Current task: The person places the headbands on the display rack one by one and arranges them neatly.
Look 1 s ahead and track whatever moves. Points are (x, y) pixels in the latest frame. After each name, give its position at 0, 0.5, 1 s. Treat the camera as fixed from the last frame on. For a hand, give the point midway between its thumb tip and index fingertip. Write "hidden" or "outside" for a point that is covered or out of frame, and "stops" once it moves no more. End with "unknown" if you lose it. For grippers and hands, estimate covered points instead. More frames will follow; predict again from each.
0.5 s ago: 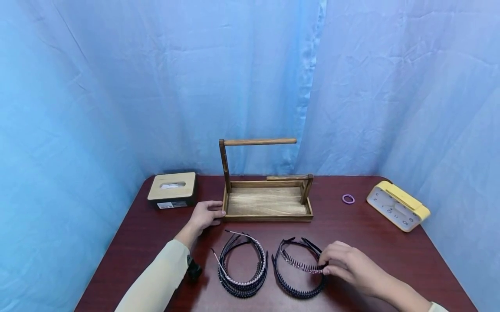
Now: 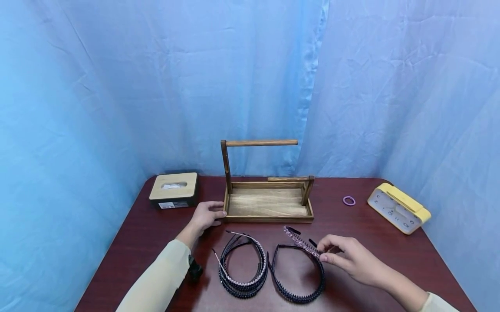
right hand: (323, 253) (316, 246) (310, 239)

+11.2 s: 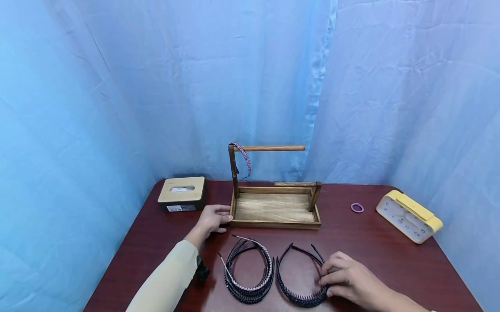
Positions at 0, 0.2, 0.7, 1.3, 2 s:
navy toothed headband: (302, 275) (301, 272) (298, 267) (291, 192) (250, 133)
right hand: (324, 287) (322, 282) (317, 281) (311, 209) (263, 144)

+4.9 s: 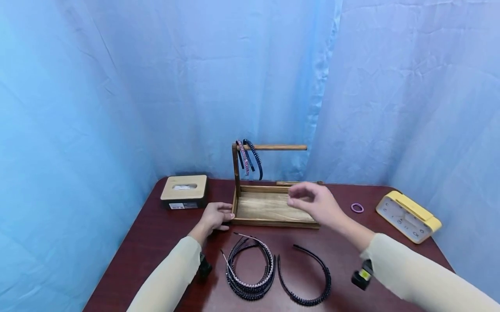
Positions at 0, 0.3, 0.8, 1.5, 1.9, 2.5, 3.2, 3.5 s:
black toothed headband: (305, 276) (305, 276) (305, 276) (302, 276) (304, 274) (303, 259) (307, 250) (301, 232)
right hand: (291, 196) (313, 231) (333, 272) (325, 280) (326, 286) (322, 270) (318, 245) (318, 228)

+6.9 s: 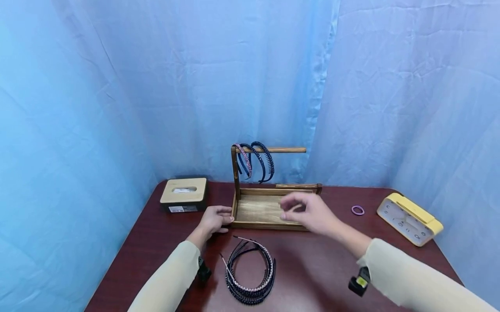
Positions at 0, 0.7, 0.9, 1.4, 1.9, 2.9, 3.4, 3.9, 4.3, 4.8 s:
pale pink beaded headband: (248, 265) (248, 265) (248, 265) (248, 266) (247, 266) (248, 244) (255, 229) (296, 201) (317, 183) (316, 179)
right hand: (282, 209) (273, 263) (272, 267) (271, 273) (269, 279) (268, 249) (278, 233) (312, 207) (329, 183) (327, 173)

